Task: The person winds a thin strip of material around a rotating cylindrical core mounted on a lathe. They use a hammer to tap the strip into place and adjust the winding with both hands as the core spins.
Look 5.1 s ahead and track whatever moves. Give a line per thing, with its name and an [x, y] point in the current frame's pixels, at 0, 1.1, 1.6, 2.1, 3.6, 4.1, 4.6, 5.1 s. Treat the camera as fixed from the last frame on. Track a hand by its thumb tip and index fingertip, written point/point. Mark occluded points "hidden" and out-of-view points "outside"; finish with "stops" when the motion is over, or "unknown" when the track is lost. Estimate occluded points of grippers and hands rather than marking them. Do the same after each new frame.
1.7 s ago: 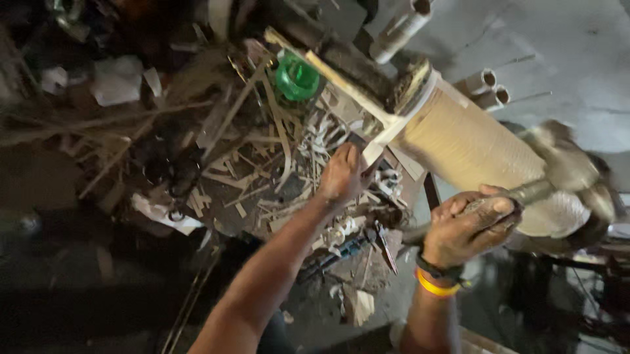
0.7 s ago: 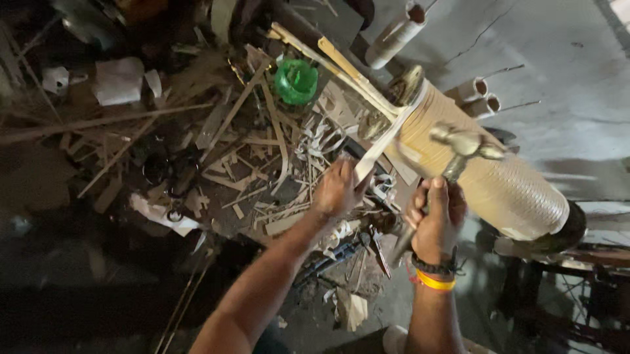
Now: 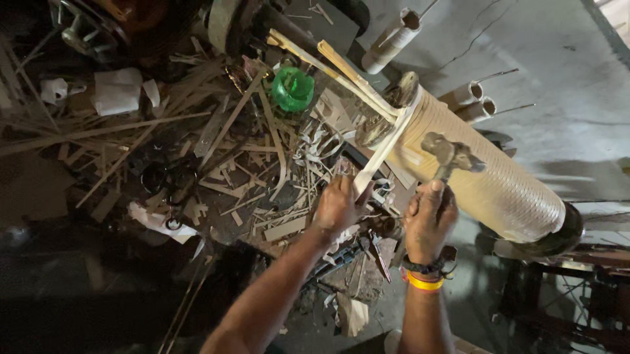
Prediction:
ball-peen hammer: [440, 179] [419, 145] [441, 145] [446, 172] [455, 150] [505, 181] [524, 221] [411, 174]
left hand: [371, 188]/[352, 186] [359, 185]/[351, 169] [358, 193]/[344, 178] [362, 194]/[345, 189] [355, 195]/[346, 184] [358, 193]/[345, 174] [360, 191]/[343, 178] [356, 195]/[342, 179]
right hand: [438, 185]/[419, 195] [417, 160]/[419, 166] [423, 161]/[421, 174] [421, 186]/[439, 166] [440, 166]/[435, 182] [466, 184]/[448, 190] [433, 192]/[446, 185] [412, 170]/[419, 169]

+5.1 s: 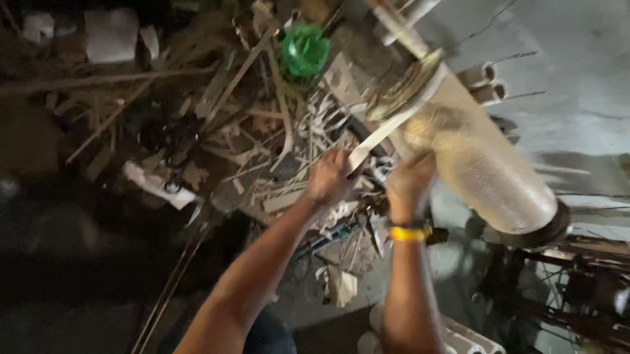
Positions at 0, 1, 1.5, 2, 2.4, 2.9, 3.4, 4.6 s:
ball-peen hammer: [425, 149] [460, 132] [570, 160] [581, 192] [600, 193] [478, 159] [458, 137] [452, 136]
roll of white cloth tape: [350, 164] [351, 164] [358, 166] [362, 172] [367, 165] [366, 173] [371, 166] [370, 169]
left hand: [363, 168]/[350, 151] [356, 170]/[345, 157] [363, 178]/[352, 157] [370, 180]/[355, 161] [374, 177]/[359, 159] [374, 180]/[361, 162] [374, 179]/[363, 157] [372, 185]/[361, 156]
right hand: [428, 145]/[434, 145] [444, 151]/[447, 155] [500, 162]/[540, 149] [479, 157]/[509, 160] [518, 155]/[536, 154] [454, 145]/[469, 143] [446, 137]/[459, 133] [452, 140]/[449, 143]

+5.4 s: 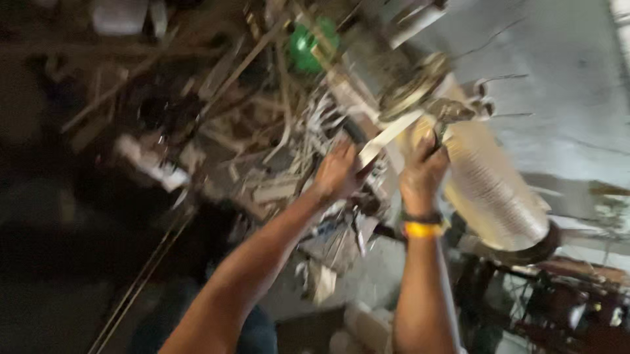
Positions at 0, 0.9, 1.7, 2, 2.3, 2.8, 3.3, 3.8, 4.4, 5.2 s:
ball-peen hammer: [437, 136] [496, 145] [488, 102] [446, 121] [459, 143] [460, 126] [427, 131] [446, 123] [479, 160] [417, 148]
roll of white cloth tape: [361, 160] [370, 151] [376, 147] [369, 147] [370, 148] [374, 145] [372, 140] [372, 139] [366, 139] [358, 133]
left hand: [366, 168]/[358, 154] [371, 167]/[365, 147] [377, 158]/[369, 139] [375, 159]/[365, 144] [375, 157]/[364, 139] [372, 157]/[366, 137] [375, 152]/[366, 132] [376, 149]/[367, 130] [369, 149]/[359, 127] [352, 141]/[354, 122]
right hand: [434, 126]/[439, 128] [501, 145]/[477, 168] [498, 85]/[483, 121] [445, 107]/[440, 134] [449, 112]/[440, 133] [449, 128]/[446, 141] [441, 102]/[442, 121] [440, 131]/[445, 129] [449, 151]/[435, 156] [409, 144]/[398, 150]

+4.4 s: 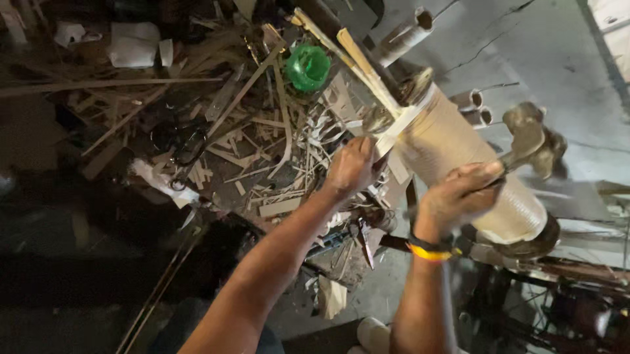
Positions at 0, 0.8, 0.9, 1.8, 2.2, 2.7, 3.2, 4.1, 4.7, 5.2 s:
ball-peen hammer: [504, 165] [435, 158] [410, 164] [357, 221] [341, 239] stops
roll of white cloth tape: [378, 151] [369, 146] [365, 147] [363, 154] [348, 165] [325, 179] [328, 194] [324, 196] [299, 215] [279, 221]
left hand: [382, 162]/[370, 140] [363, 155]/[364, 135] [369, 156]/[363, 137] [372, 166]/[357, 156] [357, 171]/[341, 158] [367, 132]/[345, 147] [374, 124]/[360, 144] [371, 140]/[360, 153] [359, 157]/[349, 163] [354, 159]/[351, 164]
right hand: [470, 158]/[454, 164] [425, 154]/[413, 160] [408, 158]/[404, 156] [355, 199]/[353, 197] [369, 156]/[355, 158] [347, 172]/[339, 163] [348, 178]/[341, 178] [338, 185]/[327, 179] [310, 208]/[300, 201] [289, 217]/[279, 210]

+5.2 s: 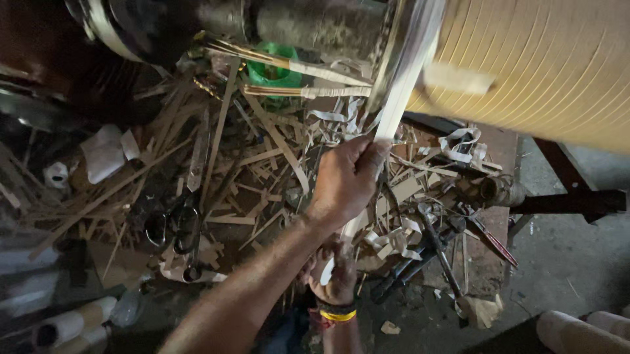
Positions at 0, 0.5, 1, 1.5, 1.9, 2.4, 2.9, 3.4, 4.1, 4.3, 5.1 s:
roll of white cloth tape: [327, 270] [334, 261] [341, 261] [350, 265] [350, 269] [358, 261] [370, 260] [368, 256] [345, 243] [339, 241] [376, 260]
left hand: [386, 148]/[389, 154] [390, 139]/[391, 140] [388, 151]/[393, 145] [395, 151]/[396, 153] [394, 159]/[397, 164] [400, 157]/[398, 170] [398, 165]/[406, 164] [404, 153]/[410, 154] [394, 143]/[385, 163] [384, 144]/[376, 157] [410, 151]/[413, 152]
right hand: [351, 249]/[334, 247] [354, 238]/[336, 239] [365, 244]/[352, 234] [371, 245]/[353, 252] [369, 248]/[349, 255] [377, 243]/[360, 248] [390, 237]/[369, 239] [388, 235]/[370, 236] [363, 221]/[342, 228] [357, 214]/[336, 222] [391, 246]/[372, 256]

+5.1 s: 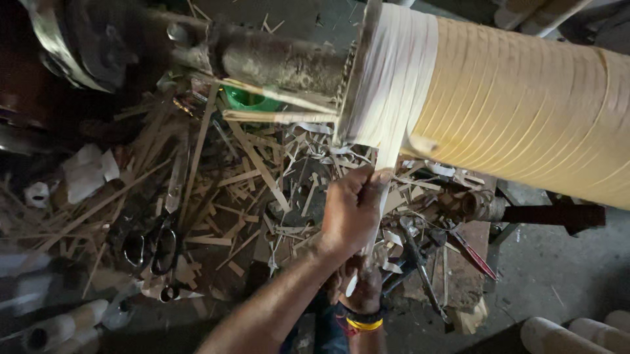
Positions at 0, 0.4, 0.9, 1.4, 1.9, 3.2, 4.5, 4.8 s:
roll of white cloth tape: [351, 283] [341, 275] [345, 275] [341, 277] [337, 292] [349, 322] [346, 288] [360, 298]
left hand: [385, 177]/[389, 178] [378, 189]/[374, 202] [381, 184]/[377, 192] [382, 182]/[386, 187] [389, 167]/[392, 168] [401, 155]/[388, 175] [396, 157]/[387, 171] [408, 138]/[400, 152]
right hand: [370, 265]/[351, 274] [364, 248]/[346, 255] [364, 251]/[345, 259] [362, 253]/[344, 249] [355, 269]/[336, 267] [368, 283]/[350, 296] [363, 261]/[345, 253] [376, 270]/[357, 266]

